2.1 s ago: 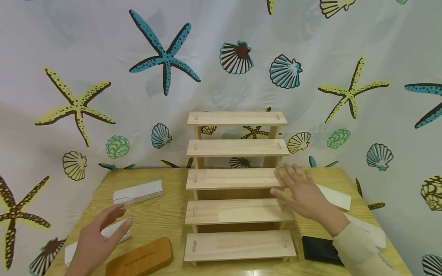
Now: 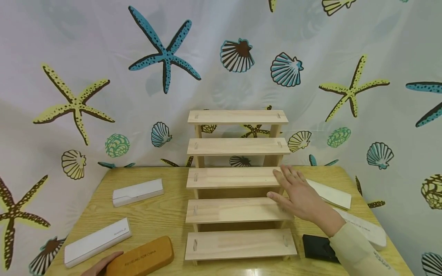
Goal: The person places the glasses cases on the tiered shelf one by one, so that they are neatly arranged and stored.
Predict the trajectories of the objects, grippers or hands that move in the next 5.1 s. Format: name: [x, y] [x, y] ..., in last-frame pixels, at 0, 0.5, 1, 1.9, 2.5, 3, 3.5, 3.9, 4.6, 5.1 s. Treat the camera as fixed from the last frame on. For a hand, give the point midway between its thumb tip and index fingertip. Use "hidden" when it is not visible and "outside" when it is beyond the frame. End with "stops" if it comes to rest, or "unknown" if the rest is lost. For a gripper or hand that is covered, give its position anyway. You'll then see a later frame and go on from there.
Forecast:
orange glasses case: [139, 257] [139, 257] [138, 248] [148, 185] [173, 153] [195, 134] [223, 122] [240, 115] [258, 113] [262, 112]
left hand: [118, 248] [116, 250] [122, 238] [132, 184] [152, 156] [173, 138] [199, 125] [216, 119] [234, 117] [238, 116]

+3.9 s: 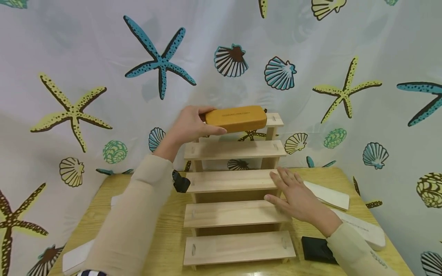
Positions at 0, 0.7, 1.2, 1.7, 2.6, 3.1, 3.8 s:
orange glasses case: [235, 119] [253, 116] [257, 115] stops
left hand: [211, 123] [230, 121] [234, 120] [233, 118] [230, 112] [208, 116] [158, 146]

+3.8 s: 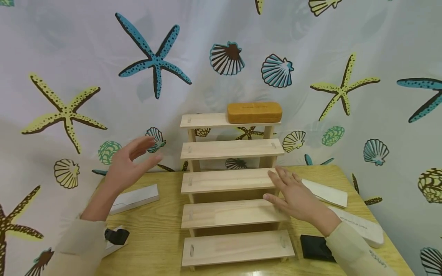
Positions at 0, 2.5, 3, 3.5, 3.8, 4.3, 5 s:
white glasses case with small logo: [110, 245] hidden hidden [94, 251] [99, 237] [107, 200] [133, 163]

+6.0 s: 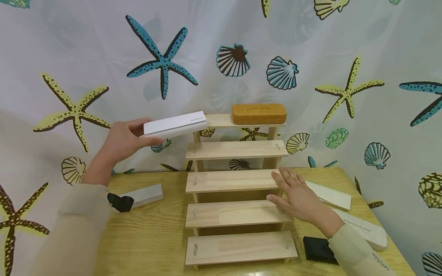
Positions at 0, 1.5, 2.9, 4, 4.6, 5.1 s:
white glasses case with small logo: [175, 125] [203, 118] [209, 118] stops
left hand: [156, 133] [178, 119] [152, 132] [130, 184] [129, 192] [126, 200]

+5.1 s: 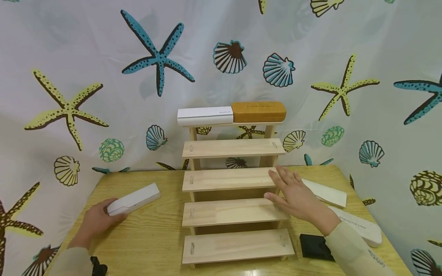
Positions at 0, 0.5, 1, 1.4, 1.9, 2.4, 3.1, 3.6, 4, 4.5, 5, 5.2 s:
white glasses case with angled flap: [133, 200] [134, 198] [133, 182] [133, 172] [140, 163] [152, 154] [170, 148] [185, 147] [196, 145] [206, 145] stops
left hand: [122, 199] [121, 198] [121, 184] [119, 174] [123, 164] [134, 157] [151, 151] [164, 149] [174, 147] [181, 146] stops

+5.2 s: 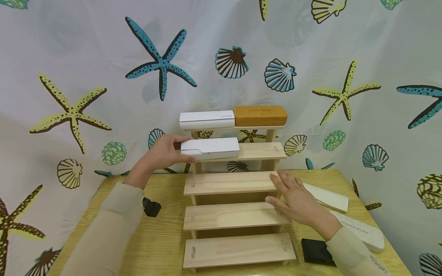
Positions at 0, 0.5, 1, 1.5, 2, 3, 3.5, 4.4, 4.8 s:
left hand: [186, 148] [188, 148] [188, 148] [175, 145] [187, 173] [210, 188] stops

